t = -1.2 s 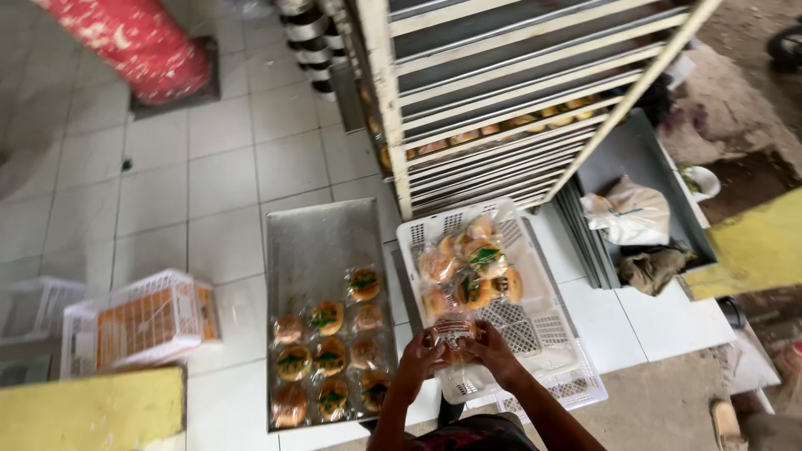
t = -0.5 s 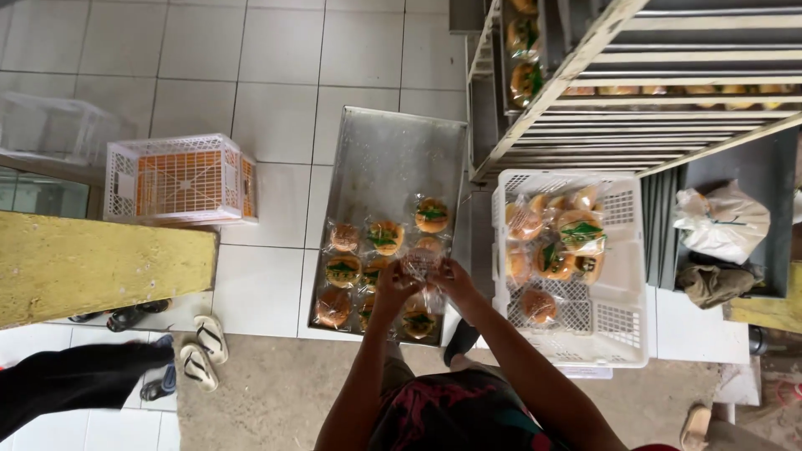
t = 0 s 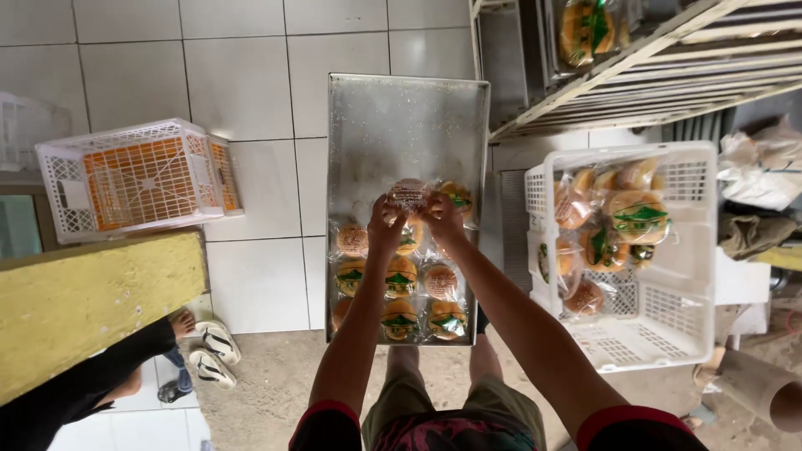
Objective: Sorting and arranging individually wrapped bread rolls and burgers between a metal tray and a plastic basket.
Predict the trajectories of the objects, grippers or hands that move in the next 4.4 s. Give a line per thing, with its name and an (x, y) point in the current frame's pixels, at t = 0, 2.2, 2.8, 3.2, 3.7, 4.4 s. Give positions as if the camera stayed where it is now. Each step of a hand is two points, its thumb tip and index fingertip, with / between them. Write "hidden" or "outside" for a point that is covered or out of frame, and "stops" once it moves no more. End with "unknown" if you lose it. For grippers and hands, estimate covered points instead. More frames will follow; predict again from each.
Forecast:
wrapped brown bun with white lettering: (407, 197) (411, 180) stops
wrapped bun with green label: (640, 253) (640, 253) (640, 253) (640, 253) (641, 257) (630, 277)
right hand: (418, 214)/(427, 204) (536, 422)/(532, 418) (723, 430)/(711, 417) (709, 333)/(696, 325) (674, 285)/(661, 287) (675, 297)/(661, 294)

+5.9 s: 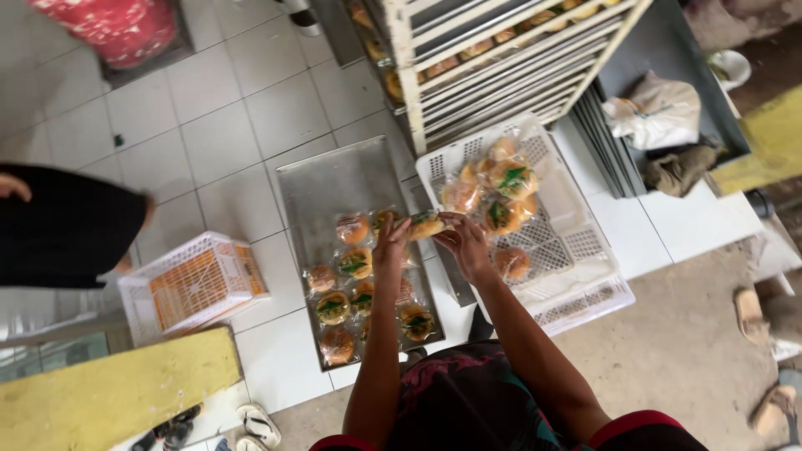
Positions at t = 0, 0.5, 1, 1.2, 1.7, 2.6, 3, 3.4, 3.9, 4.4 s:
wrapped bun with green label: (425, 225) (368, 232) (326, 246) (304, 251) (297, 252) (304, 219) (291, 232) stops
left hand: (406, 240)/(410, 220) (333, 254)/(320, 242) (299, 263)/(289, 254) (274, 263)/(266, 255) (265, 245)/(261, 246) (298, 223)/(286, 212) (298, 234)/(287, 225) (303, 277)/(296, 266) (315, 335)/(316, 329) (357, 311)/(360, 309)
right hand: (457, 219)/(447, 217) (366, 247)/(375, 241) (321, 258)/(326, 228) (298, 260)/(295, 214) (293, 243)/(300, 234) (307, 228)/(316, 222) (306, 239)/(310, 233) (333, 264)/(338, 264) (410, 312)/(407, 309) (493, 324)/(490, 320)

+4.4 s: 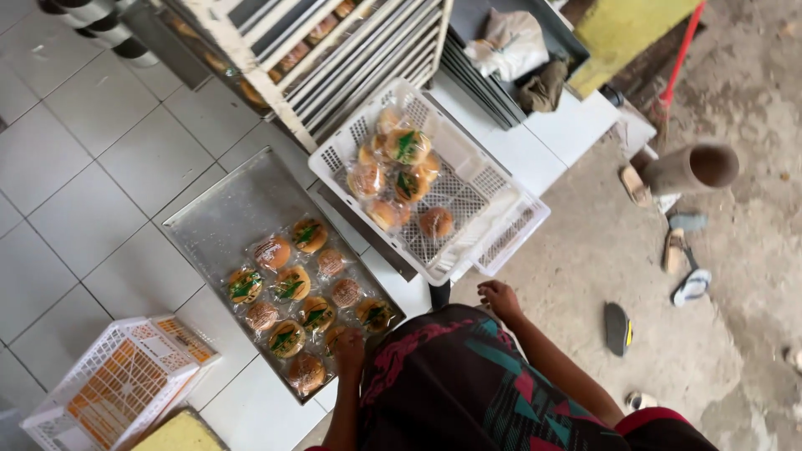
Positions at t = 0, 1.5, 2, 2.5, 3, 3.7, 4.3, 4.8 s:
wrapped round brown bun: (436, 223) (443, 223) (461, 212) (475, 217) (414, 236) (296, 256) (242, 239) (234, 234)
left hand: (360, 333)/(361, 330) (447, 213)/(428, 208) (466, 217)/(450, 194) (464, 230)/(452, 197) (402, 251)/(390, 241) (291, 271)/(288, 269) (239, 245)/(218, 248) (236, 245)/(210, 242)
right hand: (483, 289)/(478, 287) (448, 216)/(456, 211) (469, 206)/(476, 211) (500, 204)/(498, 203) (426, 225)/(427, 237) (303, 247)/(298, 244) (252, 236)/(250, 225) (247, 240)/(241, 228)

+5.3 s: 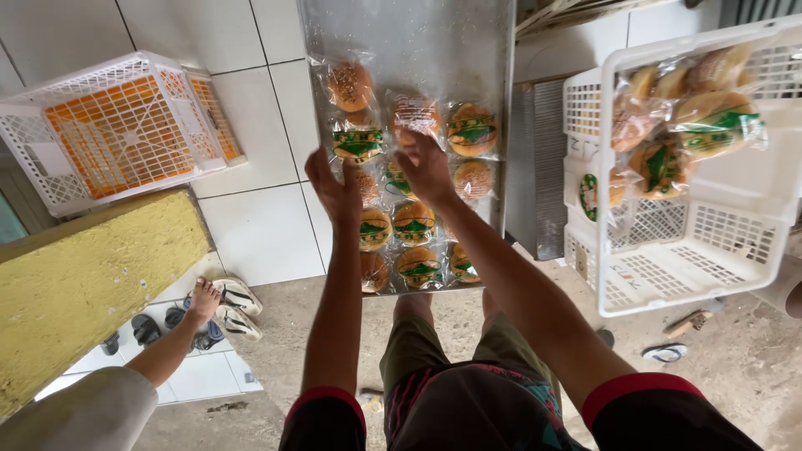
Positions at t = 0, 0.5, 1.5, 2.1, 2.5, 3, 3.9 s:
wrapped golden bun with green label: (660, 168) (660, 168) (660, 168) (660, 168) (660, 168) (649, 204) (695, 285)
left hand: (348, 159)/(327, 142) (367, 348)/(356, 337) (394, 341)/(392, 339) (530, 338)/(511, 329) (775, 309)/(761, 292) (694, 218)/(673, 182) (759, 266)/(714, 263)
right hand: (396, 156)/(401, 133) (490, 339)/(487, 322) (542, 371)/(539, 364) (651, 405)/(641, 394) (788, 370)/(783, 356) (699, 244)/(695, 233) outside/(767, 298)

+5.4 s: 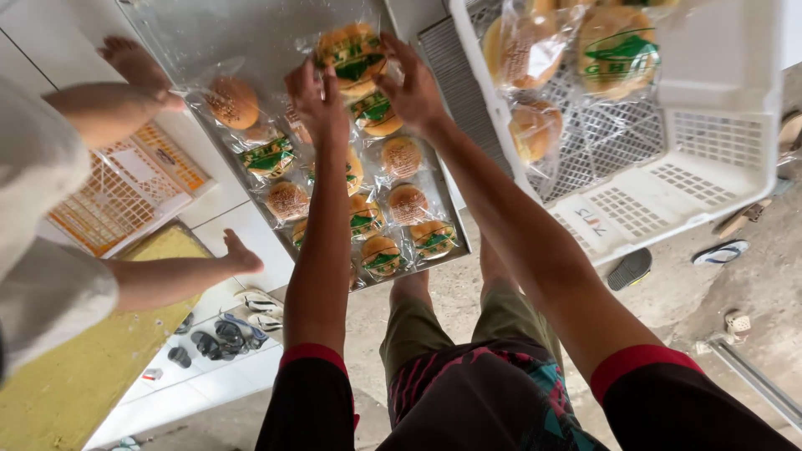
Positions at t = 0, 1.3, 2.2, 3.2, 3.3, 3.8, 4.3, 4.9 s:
wrapped golden bun with green label: (351, 59) (376, 50) stops
large pale wrapped bun with green label: (617, 53) (617, 53) (617, 53) (601, 123) (606, 125) (623, 164) (628, 223) (524, 263)
left hand: (329, 66)/(317, 53) (406, 216)/(394, 197) (438, 315)/(429, 312) (641, 150)/(595, 135) (633, 147)/(598, 137) (654, 185)/(628, 150) (618, 249)/(616, 212) (495, 297)/(475, 259)
right hand: (374, 77)/(385, 33) (437, 250)/(431, 226) (700, 342)/(720, 321) (654, 152)/(671, 129) (658, 150)/(673, 131) (697, 172)/(679, 172) (712, 242)/(696, 233) (582, 300)/(572, 290)

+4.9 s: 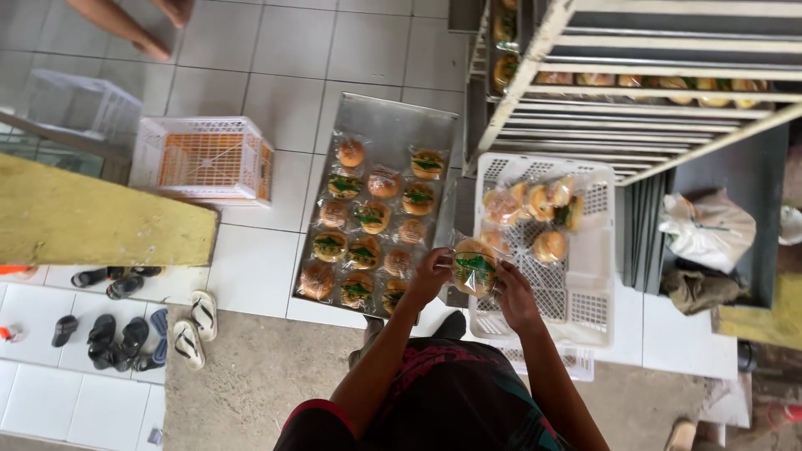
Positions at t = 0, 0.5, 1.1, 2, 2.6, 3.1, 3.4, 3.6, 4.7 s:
large pale wrapped bun with green label: (475, 267) (416, 229) (378, 222) (390, 190) (394, 135) (393, 132) (386, 130) stops
left hand: (456, 270)/(450, 249) (390, 233)/(386, 214) (353, 230)/(348, 210) (376, 183)/(370, 184) (388, 145)/(378, 131) (397, 152)/(385, 134) (383, 179)/(380, 171) (370, 219)/(371, 214) (376, 277)/(377, 272)
right hand: (498, 265)/(495, 263) (426, 231)/(439, 216) (398, 223)/(405, 211) (399, 179)/(405, 181) (401, 150)/(409, 145) (401, 158)/(408, 146) (407, 185)/(408, 177) (409, 217)/(409, 210) (484, 282)/(477, 276)

